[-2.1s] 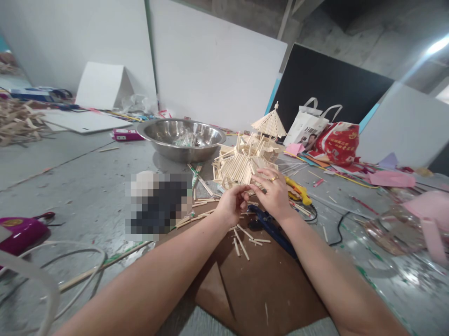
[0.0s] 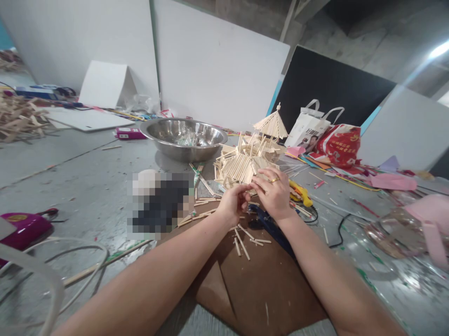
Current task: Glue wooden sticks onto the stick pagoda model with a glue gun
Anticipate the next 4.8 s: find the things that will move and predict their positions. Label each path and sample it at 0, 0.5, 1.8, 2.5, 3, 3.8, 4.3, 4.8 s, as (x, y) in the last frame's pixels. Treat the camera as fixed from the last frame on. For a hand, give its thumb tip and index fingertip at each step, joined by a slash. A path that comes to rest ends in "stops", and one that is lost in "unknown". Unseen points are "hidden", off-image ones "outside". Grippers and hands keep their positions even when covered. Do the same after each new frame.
short wooden stick: hidden hidden hidden hidden hidden hidden (232, 199) (252, 189)
left hand: (247, 186)/(251, 188) (248, 187)/(251, 190) (238, 204)/(234, 212) (213, 197)/(215, 196) (210, 196)/(213, 194) (224, 218)/(222, 215) (227, 205)/(233, 199) (253, 200)/(252, 204)
right hand: (254, 184)/(252, 180) (253, 185)/(252, 181) (255, 231)/(252, 231) (265, 222)/(264, 225) (259, 216)/(257, 217) (257, 213)/(253, 213) (262, 206)/(264, 210) (248, 189)/(249, 201)

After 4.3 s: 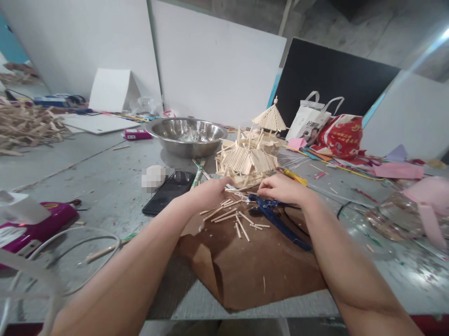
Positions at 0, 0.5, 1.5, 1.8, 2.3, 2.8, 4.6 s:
short wooden stick: (231, 189) (250, 178) (249, 180) (249, 180) (249, 179) (249, 178) (245, 169)
left hand: (226, 193)/(233, 189) (250, 188)/(250, 192) (251, 185)/(249, 188) (252, 185)/(249, 189) (252, 186)/(249, 188) (253, 185)/(249, 189) (241, 174)/(239, 183)
right hand: (259, 193)/(261, 197) (246, 178)/(247, 189) (246, 178)/(253, 189) (248, 179)/(255, 189) (250, 176)/(253, 186) (250, 175)/(251, 183) (272, 225)/(273, 191)

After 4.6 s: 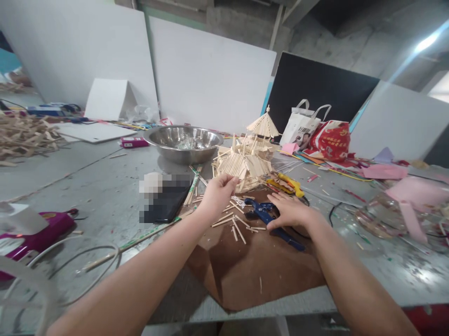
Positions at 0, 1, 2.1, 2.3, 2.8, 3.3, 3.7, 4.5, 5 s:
blue-handled cutting pliers: (268, 218) (261, 201) (254, 208) stops
short wooden stick: (241, 175) (237, 189) (240, 199) (241, 199) (241, 200) (241, 198) (242, 197) (247, 200) (244, 198)
left hand: (237, 180)/(235, 188) (237, 196)/(234, 204) (243, 202)/(234, 213) (243, 201)/(235, 213) (242, 201)/(233, 214) (239, 203)/(239, 208) (243, 203)/(246, 205) (242, 209)/(240, 219) (243, 204)/(245, 209)
right hand: (268, 228)/(268, 195) (264, 211)/(257, 195) (258, 218)/(250, 203) (258, 217)/(249, 203) (257, 217)/(249, 203) (261, 214)/(252, 203) (254, 213)/(252, 207) (252, 216)/(250, 206) (252, 212)/(250, 203)

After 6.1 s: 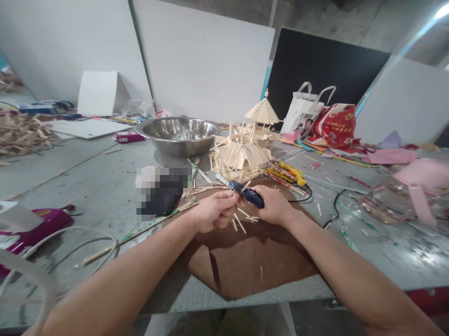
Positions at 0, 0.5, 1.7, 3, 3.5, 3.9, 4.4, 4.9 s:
yellow hot glue gun: (292, 172) (292, 172) (292, 172) (292, 172) (289, 171) (297, 153) (296, 134) (274, 156)
short wooden stick: (243, 189) (244, 189) (240, 200) hidden (249, 173) (246, 173) stops
left hand: (240, 197)/(240, 206) (241, 198)/(241, 205) (238, 204)/(233, 212) (247, 188)/(244, 191) (248, 178)/(246, 185) (247, 177)/(244, 183) stops
right hand: (254, 206)/(249, 198) (254, 206)/(245, 189) (246, 203)/(249, 206) (259, 187)/(252, 185) (292, 172)/(294, 171) (296, 156)/(298, 161) (288, 149)/(288, 143) (272, 167)/(271, 165)

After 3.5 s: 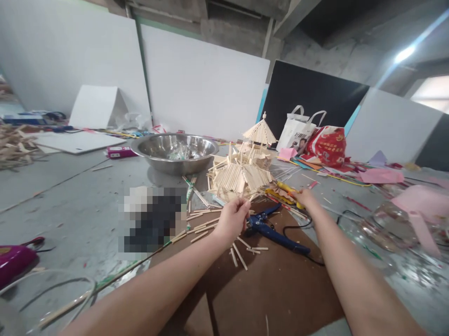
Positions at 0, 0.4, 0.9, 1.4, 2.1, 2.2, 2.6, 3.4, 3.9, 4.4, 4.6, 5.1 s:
yellow hot glue gun: (290, 191) (299, 175) (303, 161) (280, 181) (274, 186) (274, 186) (274, 184) (277, 180) (265, 179) (258, 182) (262, 180) (262, 182)
short wooden stick: (252, 198) (248, 197) (247, 198) (246, 198) (245, 198) (245, 198) (244, 198) (245, 191) stops
left hand: (251, 203)/(248, 210) (250, 202)/(246, 208) (248, 202)/(244, 208) (247, 201)/(243, 207) (247, 201)/(243, 208) (247, 201)/(243, 208) (247, 201)/(243, 208) (247, 195)/(243, 201) stops
right hand: (292, 192)/(294, 191) (298, 178)/(299, 182) (292, 175)/(292, 168) (277, 193)/(275, 189) (269, 196)/(270, 195) (268, 196)/(269, 195) (267, 195)/(269, 192) (269, 190)/(268, 184) (258, 187)/(261, 186) (254, 188)/(255, 182) (254, 188)/(255, 186) (251, 191)/(252, 187)

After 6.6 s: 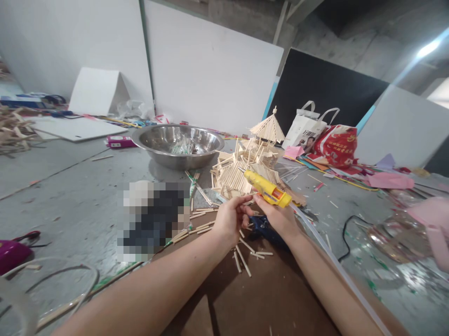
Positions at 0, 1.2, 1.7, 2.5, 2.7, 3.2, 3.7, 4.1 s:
right hand: (256, 196)/(256, 197) (257, 195)/(255, 191) stops

